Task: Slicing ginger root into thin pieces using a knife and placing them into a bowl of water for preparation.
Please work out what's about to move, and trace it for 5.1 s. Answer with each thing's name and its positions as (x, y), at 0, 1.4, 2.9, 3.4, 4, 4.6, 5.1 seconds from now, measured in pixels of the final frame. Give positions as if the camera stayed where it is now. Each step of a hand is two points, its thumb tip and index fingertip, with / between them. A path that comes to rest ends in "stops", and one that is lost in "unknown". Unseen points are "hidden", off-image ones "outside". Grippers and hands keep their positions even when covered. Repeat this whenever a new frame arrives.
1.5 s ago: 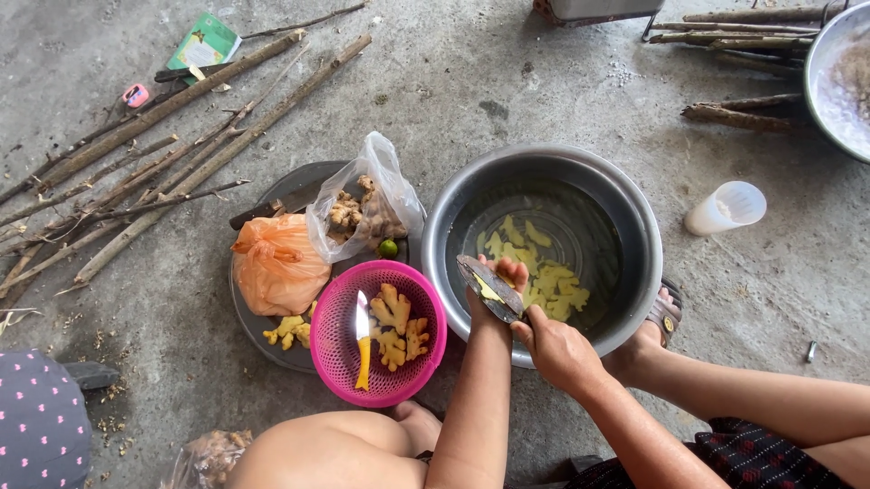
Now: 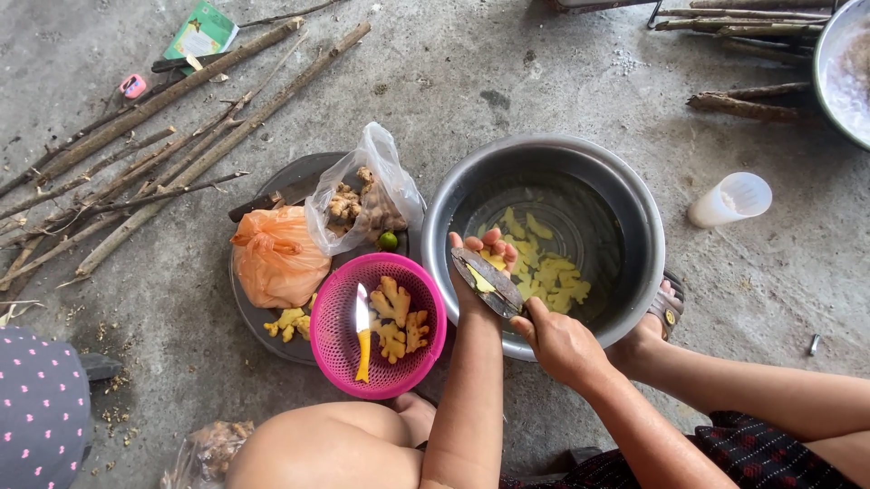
dark slotted slicing knife: (493, 288) (496, 287) (502, 287) (507, 284) (507, 288) (521, 276) (540, 274)
peeled ginger piece: (492, 266) (492, 266) (494, 279) (495, 281) (490, 281) (505, 275) (528, 255)
left hand: (449, 234)/(475, 250) (481, 241)/(492, 225) (430, 251)/(483, 230) (459, 248)/(502, 239) (471, 244)/(486, 242) (464, 244)/(504, 242) (515, 247)/(514, 246)
right hand: (516, 321)/(532, 323) (516, 319)/(533, 323) (518, 314)/(536, 319) (520, 313)/(538, 316) (516, 316)/(534, 320) (528, 304)/(547, 311) (551, 275)/(546, 329)

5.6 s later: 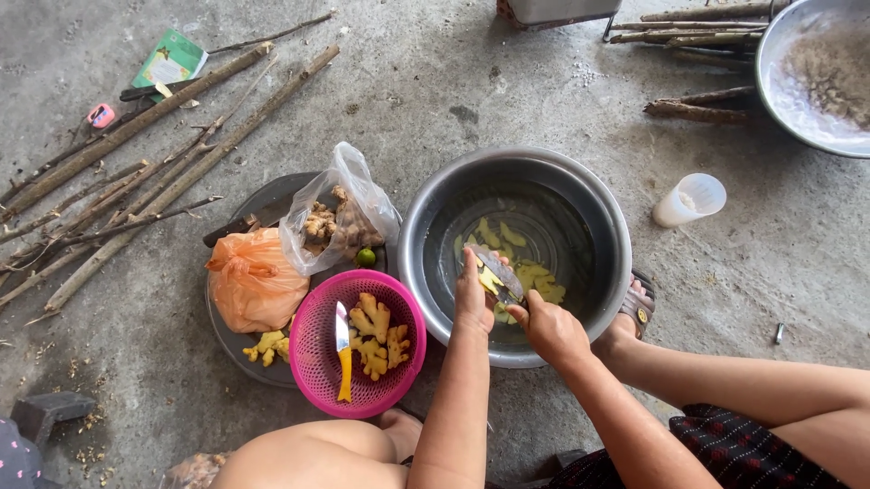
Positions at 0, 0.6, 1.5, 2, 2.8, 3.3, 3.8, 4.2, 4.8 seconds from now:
dark slotted slicing knife: (507, 281) (501, 289) (493, 291) (513, 271) (513, 270) (508, 269) (506, 276) (508, 273) (500, 277)
peeled ginger piece: (489, 280) (490, 283) (479, 291) (505, 259) (496, 269) (494, 272) (496, 279) (495, 280) (485, 287)
left hand: (460, 248)/(491, 253) (433, 254)/(491, 249) (432, 257)/(484, 246) (501, 246)/(493, 247) (482, 258)/(489, 249) (480, 259)/(487, 249) (481, 261)/(480, 250) (465, 256)/(469, 250) (454, 241)/(471, 246)
right hand: (512, 309)/(533, 312) (509, 325)/(527, 319) (516, 332)/(522, 317) (524, 320)/(528, 312) (535, 314)/(540, 299) (534, 312)/(541, 296) (534, 317)/(539, 298) (537, 313)/(544, 297) (531, 317)/(536, 297)

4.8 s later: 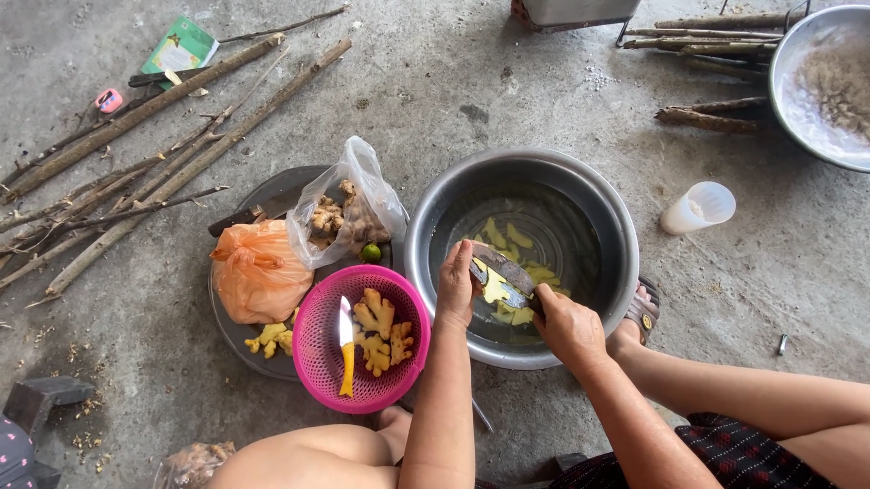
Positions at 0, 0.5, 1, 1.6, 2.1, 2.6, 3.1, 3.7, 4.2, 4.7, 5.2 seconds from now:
peeled ginger piece: (493, 287) (491, 289) (492, 291) (509, 266) (502, 276) (498, 283) (502, 277) (491, 285) (501, 287) (510, 279) (500, 270)
left hand: (465, 239)/(481, 245) (464, 246)/(479, 253) (463, 247)/(481, 259) (492, 248)/(486, 249) (478, 256)/(474, 254) (470, 265)/(469, 258) (476, 256)/(506, 248) (476, 269)/(494, 253) (490, 275)/(507, 259) (447, 254)/(466, 251) (471, 245)/(495, 237)
right hand: (538, 318)/(543, 299) (537, 320)/(541, 302) (534, 324)/(539, 305) (524, 334)/(523, 328) (527, 339)/(519, 317) (529, 332)/(533, 318) (532, 325)/(542, 307) (532, 332)/(541, 313) (539, 326)/(546, 309) (534, 326)/(545, 305) (524, 313)/(532, 297)

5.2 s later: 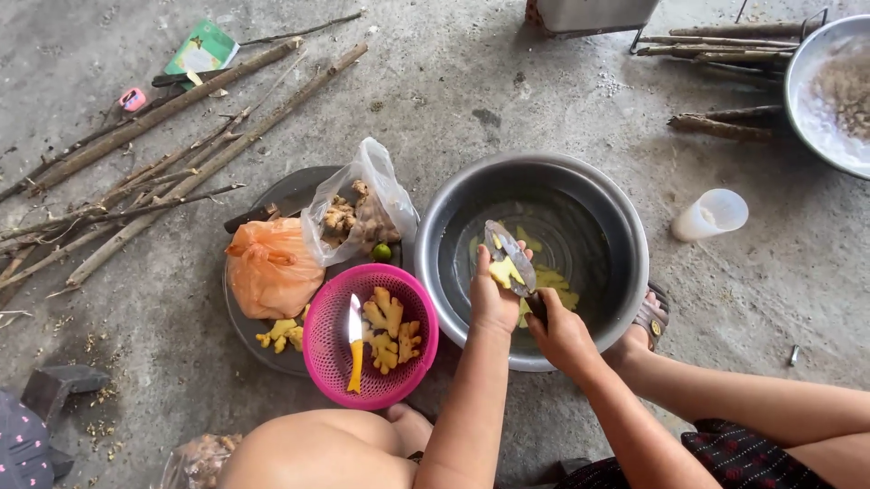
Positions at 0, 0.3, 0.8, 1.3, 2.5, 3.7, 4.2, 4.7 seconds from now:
dark slotted slicing knife: (515, 268) (532, 259) (528, 264) (527, 264) (523, 274) (496, 295) (524, 288) (531, 264)
peeled ginger piece: (504, 272) (525, 258) (519, 264) (516, 265) (511, 271) (486, 295) (515, 272) (522, 261)
left hand: (477, 246)/(501, 239) (526, 273)/(518, 253) (520, 276)/(511, 251) (517, 275)/(508, 256) (503, 262)/(512, 262) (442, 259)/(496, 230) (498, 256)/(516, 246) (527, 270)/(520, 247)
right hand: (528, 315)/(536, 299) (536, 312)/(548, 299) (541, 319)/(546, 305) (540, 322)/(548, 307) (532, 323)/(542, 313) (517, 337)/(532, 329) (535, 321)/(533, 332) (537, 320)/(543, 312)

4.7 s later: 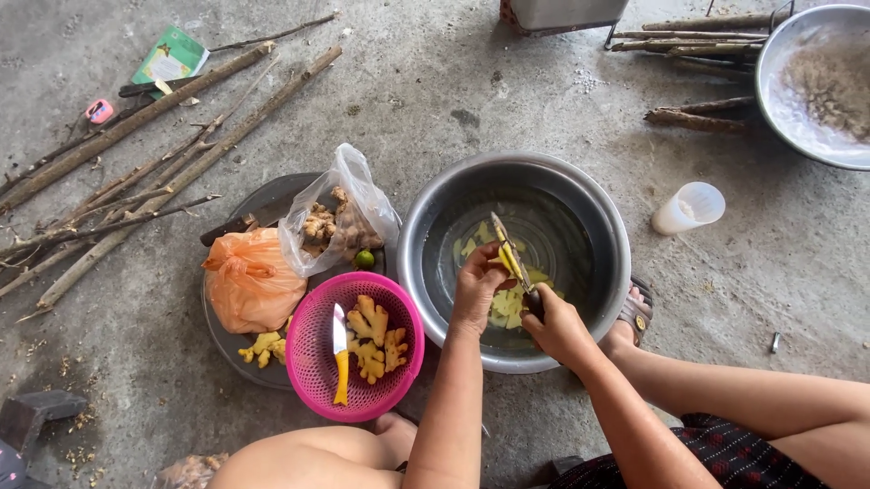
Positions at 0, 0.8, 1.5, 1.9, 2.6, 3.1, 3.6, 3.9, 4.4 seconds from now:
dark slotted slicing knife: (515, 262) (512, 260) (496, 268) (499, 263) (494, 268) (492, 271) (493, 274) (496, 273) (507, 267)
peeled ginger piece: (506, 259) (502, 261) (484, 260) (485, 260) (489, 276) (482, 274) (484, 281) (489, 282) (498, 267)
left hand: (511, 268)/(504, 245) (506, 274)/(500, 248) (487, 266)/(480, 246) (467, 267)/(470, 258) (477, 259)/(494, 244) (467, 257)/(491, 241) (470, 264)/(492, 248) (478, 268)/(493, 253) (476, 259)/(492, 247)
right hand: (523, 318)/(529, 310) (519, 300)/(529, 259) (503, 304)/(514, 266) (509, 304)/(521, 262) (507, 302)/(517, 257) (505, 308)/(511, 260) (506, 310)/(514, 261) (509, 309)/(518, 259) (510, 304)/(527, 254)

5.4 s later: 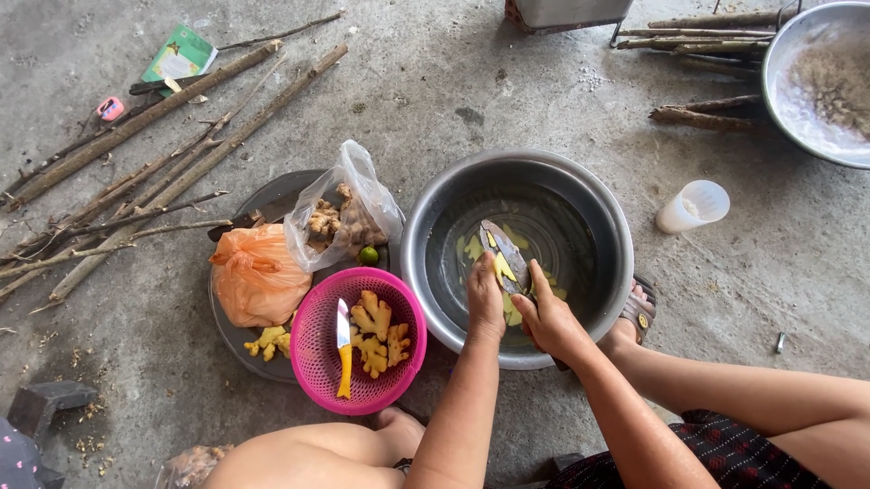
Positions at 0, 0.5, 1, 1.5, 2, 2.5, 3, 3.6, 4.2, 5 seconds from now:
dark slotted slicing knife: (508, 265) (507, 271) (502, 276) (497, 274) (494, 276) (494, 278) (495, 280) (505, 277) stops
peeled ginger piece: (500, 268) (496, 275) (490, 281) (489, 278) (486, 282) (487, 284) (491, 288) (498, 277) stops
left hand: (487, 256)/(500, 252) (480, 257)/(498, 259) (472, 258)/(492, 265) (474, 258)/(492, 259) (464, 259)/(484, 270) (470, 256)/(483, 265) (477, 261)/(493, 279) (510, 270)/(504, 279) (496, 282)/(500, 281) (496, 281)/(504, 286)
right hand: (516, 297)/(534, 263) (514, 303)/(530, 262) (513, 307)/(528, 261) (512, 305)/(524, 268) (508, 308)/(518, 270) stops

